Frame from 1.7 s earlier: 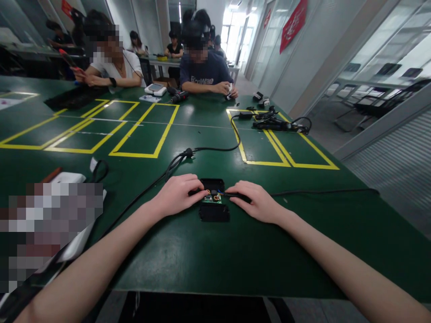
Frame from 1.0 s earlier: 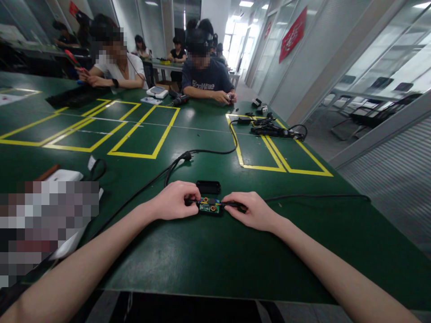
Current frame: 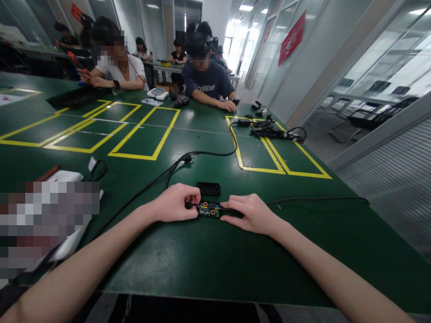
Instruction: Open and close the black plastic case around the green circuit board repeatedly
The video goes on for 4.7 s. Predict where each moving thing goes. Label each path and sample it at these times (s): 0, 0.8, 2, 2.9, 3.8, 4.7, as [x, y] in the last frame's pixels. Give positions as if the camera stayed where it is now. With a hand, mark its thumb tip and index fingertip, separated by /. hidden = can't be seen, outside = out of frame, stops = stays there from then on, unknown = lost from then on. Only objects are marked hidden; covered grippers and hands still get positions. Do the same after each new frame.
black plastic case lid: [208, 188] [208, 188] [210, 202] [209, 202] [208, 202] [211, 204]
left hand: [193, 211]/[194, 210] [201, 190]/[197, 187] [192, 201]/[199, 201] [196, 209]/[205, 201] [205, 209]/[208, 201] [204, 209]/[207, 202]
right hand: [221, 218]/[220, 210] [224, 196]/[221, 190] [225, 204]/[217, 202] [214, 212]/[211, 202] [207, 210]/[208, 200] [212, 218]/[210, 201]

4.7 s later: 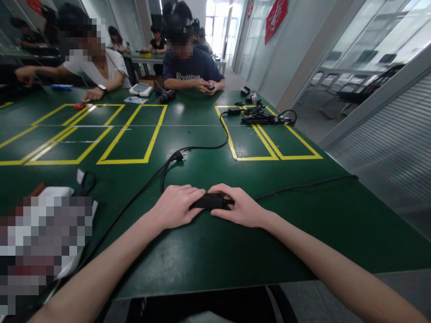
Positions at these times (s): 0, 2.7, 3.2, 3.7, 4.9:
green circuit board with black cables: hidden hidden [301, 153] [293, 156] [218, 209]
black plastic case lid: [209, 200] hidden [291, 152] [284, 156] [211, 185]
black plastic case base: [209, 206] hidden [299, 157] [290, 160] [212, 210]
left hand: [202, 205]/[205, 198] [208, 208]/[212, 206] [207, 210]/[212, 204] [207, 210]/[212, 205] [211, 235]/[211, 188]

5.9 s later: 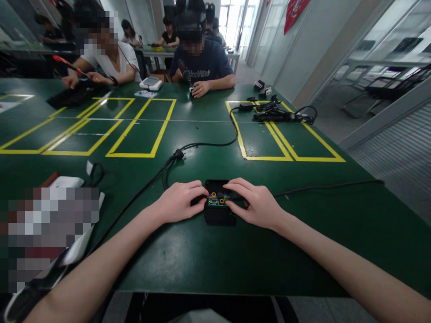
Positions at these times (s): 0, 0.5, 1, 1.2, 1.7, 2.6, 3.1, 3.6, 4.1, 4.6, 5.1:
green circuit board with black cables: [217, 200] [219, 214] [217, 203] [217, 204] [216, 204] [217, 206] [217, 206] [217, 206] hidden hidden hidden
black plastic case lid: [217, 186] [217, 186] [217, 186] [217, 186] [217, 186] [218, 192] [219, 194] [216, 199] [220, 203] [219, 202] [217, 201]
black plastic case base: [220, 217] [220, 217] [220, 217] [220, 217] [220, 217] [220, 217] [220, 217] [220, 217] [220, 210] [219, 208] [218, 206]
left hand: [202, 199]/[205, 199] [202, 212]/[202, 215] [202, 202]/[203, 202] [202, 203]/[202, 206] [202, 201]/[197, 209] [207, 214]/[201, 197] [206, 214]/[198, 199] [207, 216]/[199, 201] [208, 212]/[209, 200] [210, 209]/[214, 197] [214, 208]/[214, 198]
right hand: [226, 200]/[222, 189] [239, 211]/[235, 215] [232, 212]/[230, 201] [230, 213]/[232, 207] [229, 213]/[233, 211] [229, 197]/[230, 192] [228, 200]/[229, 195] [230, 207]/[230, 199] [226, 217]/[222, 201] [225, 210]/[219, 198] [223, 207]/[221, 200]

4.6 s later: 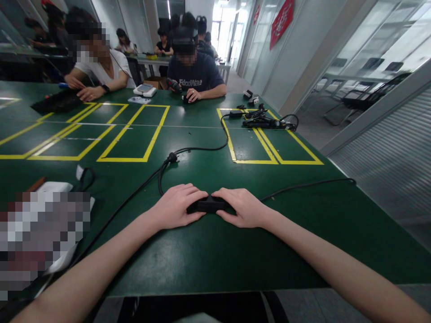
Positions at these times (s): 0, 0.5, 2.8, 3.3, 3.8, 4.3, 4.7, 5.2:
green circuit board with black cables: hidden hidden hidden [298, 160] [299, 157] [303, 156] [297, 158] [306, 155]
black plastic case lid: [211, 203] [211, 202] hidden [293, 159] [291, 155] [291, 157] stops
black plastic case base: [211, 210] [210, 208] hidden [298, 166] [297, 161] hidden hidden hidden
left hand: [203, 212]/[207, 200] [207, 210]/[207, 201] [209, 212]/[210, 206] [209, 212]/[209, 207] stops

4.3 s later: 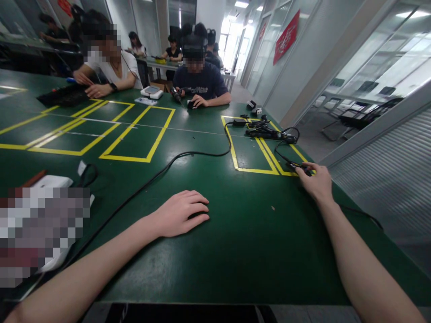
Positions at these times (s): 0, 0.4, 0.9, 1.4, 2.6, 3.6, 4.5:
green circuit board with black cables: [304, 168] [298, 170] [307, 167] [294, 170] [214, 213] [213, 202] [210, 209]
black plastic case lid: [292, 168] [292, 169] [292, 170] [280, 169] [211, 191] stops
left hand: [209, 216]/[209, 214] [209, 216]/[209, 215] [209, 217]/[208, 215] [209, 217]/[208, 215] [208, 221]/[211, 200] [198, 200]/[196, 204] [191, 208]/[193, 211]
right hand: [295, 169]/[298, 167] [290, 172]/[293, 172] [299, 168]/[301, 164] [285, 173]/[291, 173] [219, 219]/[210, 202] [228, 203]/[224, 203] [224, 210]/[223, 209]

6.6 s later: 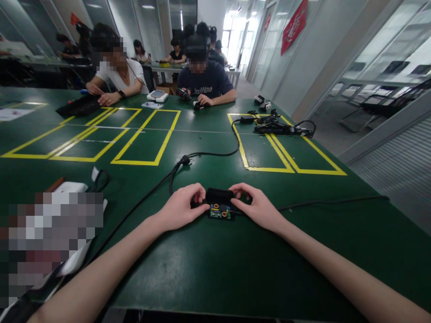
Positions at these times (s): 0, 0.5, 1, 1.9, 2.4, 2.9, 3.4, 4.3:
black plastic case lid: [220, 196] [222, 198] [221, 199] [221, 210] [219, 215] [221, 215] [218, 216] [218, 217]
left hand: [207, 207]/[202, 206] [209, 207]/[211, 196] [208, 207]/[210, 199] [214, 218]/[217, 207] [219, 223]/[216, 215] [224, 228]/[219, 207] [227, 230]/[217, 213] [219, 224]/[202, 221]
right hand: [232, 201]/[227, 195] [231, 204]/[230, 197] [232, 205]/[230, 199] [228, 216]/[219, 206] [224, 223]/[220, 211] [225, 221]/[220, 210] [232, 223]/[221, 211] [227, 227]/[217, 209]

